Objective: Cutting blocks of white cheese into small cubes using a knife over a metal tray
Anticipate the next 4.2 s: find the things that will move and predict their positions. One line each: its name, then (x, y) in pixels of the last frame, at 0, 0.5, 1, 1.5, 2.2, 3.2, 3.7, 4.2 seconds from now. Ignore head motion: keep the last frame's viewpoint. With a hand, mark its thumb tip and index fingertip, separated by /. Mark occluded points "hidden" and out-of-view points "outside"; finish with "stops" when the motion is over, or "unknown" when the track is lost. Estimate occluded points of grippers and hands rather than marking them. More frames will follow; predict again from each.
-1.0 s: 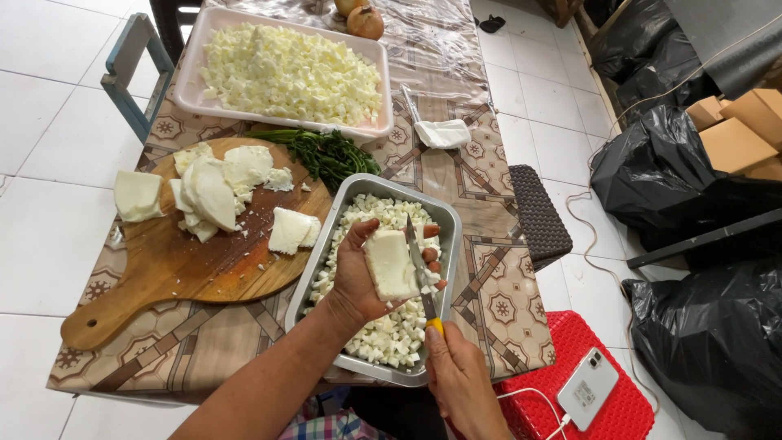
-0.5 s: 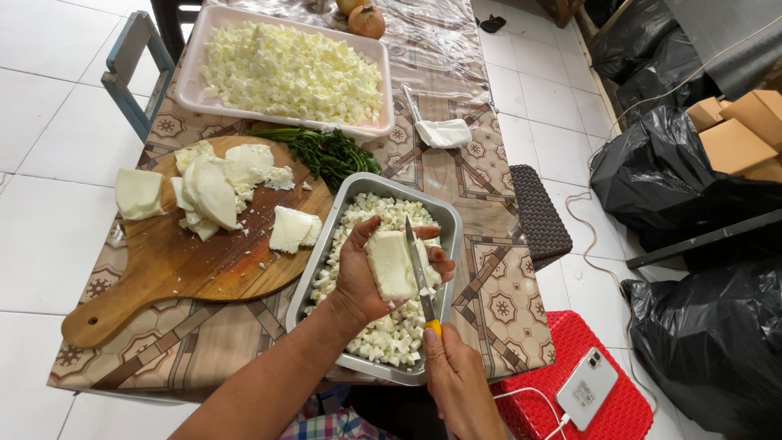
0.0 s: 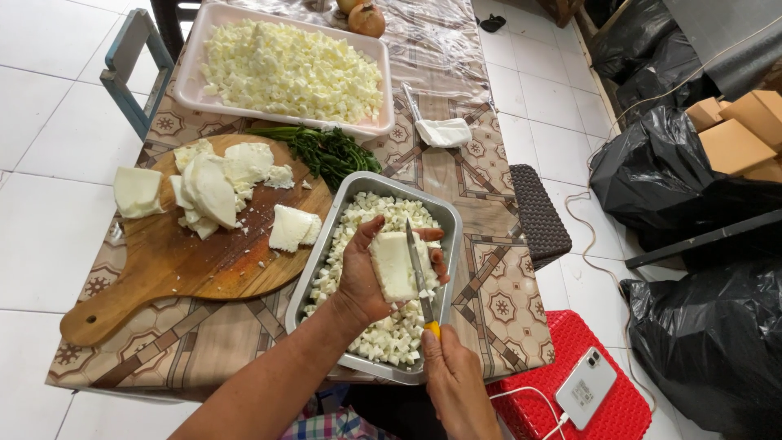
knife with yellow handle: (423, 290) (415, 289) (415, 289) (412, 288) (407, 291) (401, 295) (428, 281) (468, 304)
white cheese block: (396, 266) (394, 267) (402, 270) (406, 268) (407, 268) (411, 271) (400, 274) (380, 297)
left hand: (383, 218)/(440, 232) (382, 226)/(435, 239) (391, 231)/(441, 242) (391, 232)/(443, 237) (392, 250)/(438, 237) (394, 249)/(447, 240) (389, 223)/(444, 242) (378, 238)/(433, 268)
right hand: (427, 330)/(425, 359) (419, 329)/(421, 355) (414, 330)/(411, 347) (415, 332)/(413, 352) (408, 329)/(407, 349) (402, 335)/(404, 348) (432, 330)/(422, 350) (475, 314)/(481, 337)

